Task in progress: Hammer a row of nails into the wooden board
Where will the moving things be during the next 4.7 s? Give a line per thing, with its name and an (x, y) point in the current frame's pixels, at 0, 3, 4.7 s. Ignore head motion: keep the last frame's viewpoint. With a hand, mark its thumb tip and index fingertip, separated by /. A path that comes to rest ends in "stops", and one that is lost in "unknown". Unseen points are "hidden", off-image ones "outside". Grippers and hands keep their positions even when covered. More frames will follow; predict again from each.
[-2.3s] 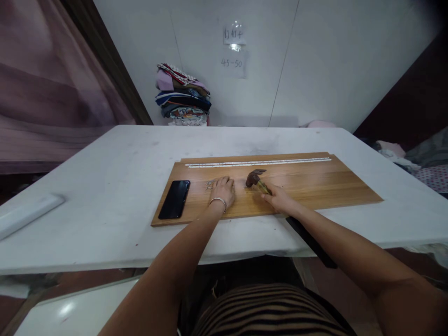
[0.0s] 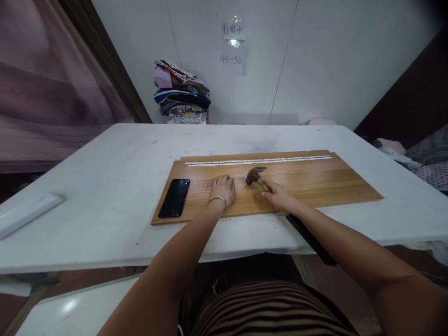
claw hammer with black grip: (260, 183) (231, 178) (237, 180)
left hand: (232, 184)/(234, 182) (232, 184)/(230, 193) (239, 186)/(240, 190)
right hand: (259, 194)/(255, 186) (297, 169)/(297, 165) (296, 174)/(295, 175)

